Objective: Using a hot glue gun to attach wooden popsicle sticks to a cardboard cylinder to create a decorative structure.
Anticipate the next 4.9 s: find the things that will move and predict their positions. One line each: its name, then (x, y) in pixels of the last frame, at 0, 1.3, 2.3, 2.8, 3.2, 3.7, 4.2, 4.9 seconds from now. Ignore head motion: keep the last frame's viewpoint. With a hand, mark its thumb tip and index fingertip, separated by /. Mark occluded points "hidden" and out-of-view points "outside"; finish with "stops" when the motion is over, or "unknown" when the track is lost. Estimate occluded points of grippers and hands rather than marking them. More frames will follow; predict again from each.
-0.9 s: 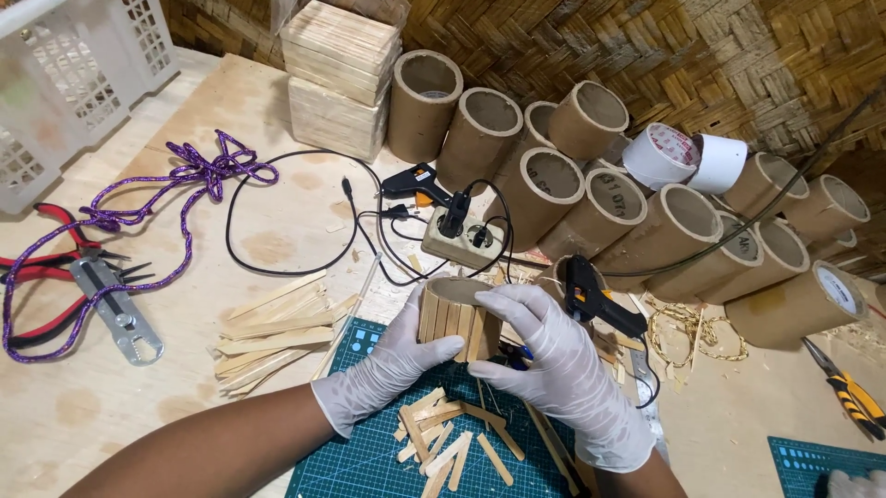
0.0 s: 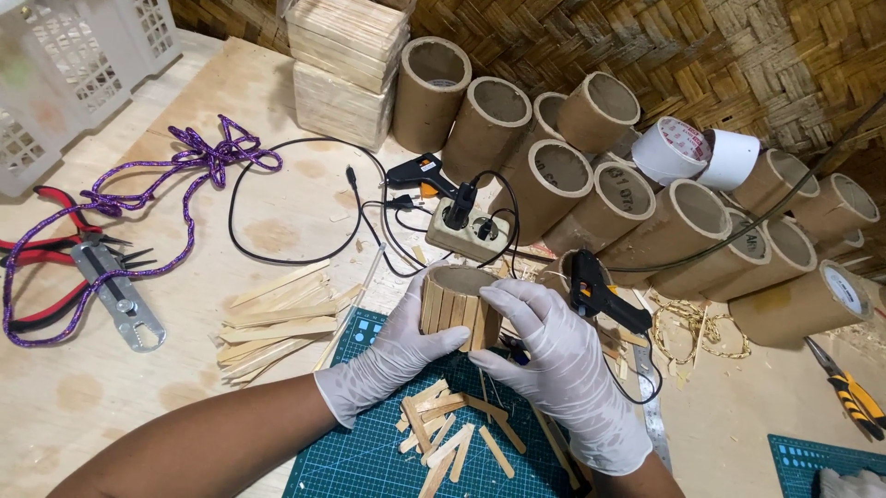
cardboard cylinder partly covered with popsicle sticks: (461, 307) (464, 308) (468, 315) (478, 336) (473, 319) (476, 325) stops
black hot glue gun with orange label: (598, 292) (598, 292) (596, 291) (616, 307) (550, 405) (550, 408) (542, 403) (558, 394)
left hand: (466, 333)/(449, 264) (465, 336)/(455, 267) (467, 345)/(451, 261) (476, 378)/(463, 268) (467, 347)/(455, 265) (475, 357)/(459, 271) (485, 366)/(468, 276) (480, 359)/(461, 273)
right hand: (472, 350)/(488, 287) (478, 361)/(492, 284) (588, 337)/(622, 274) (623, 346)/(609, 314) (525, 435)/(556, 412) (521, 438)/(540, 420) (522, 438)/(514, 394) (535, 429)/(535, 383)

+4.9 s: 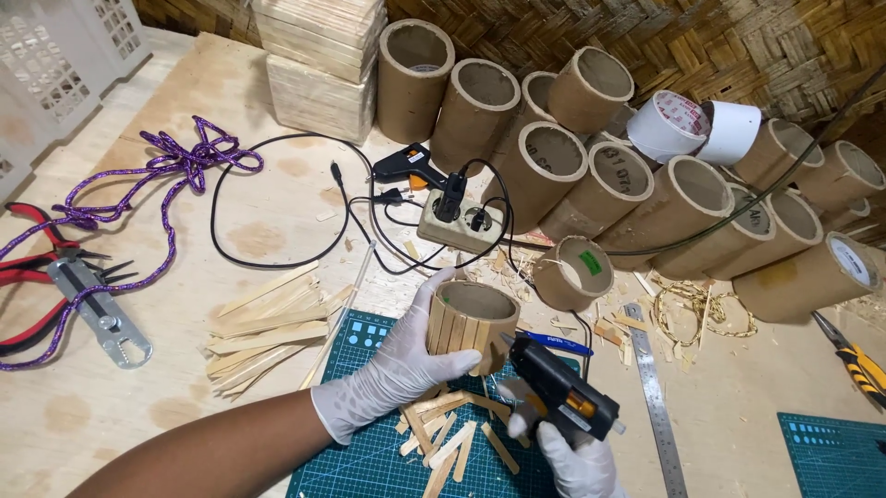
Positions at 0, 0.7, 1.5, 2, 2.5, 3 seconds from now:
black hot glue gun with orange label: (561, 389) (544, 389) (543, 387) (543, 388) (540, 390) (532, 389)
right hand: (539, 424)/(538, 376) (531, 421)/(526, 385) (529, 419)/(530, 381) (529, 419)/(534, 382) (524, 417)/(529, 383) (556, 396)/(535, 384)

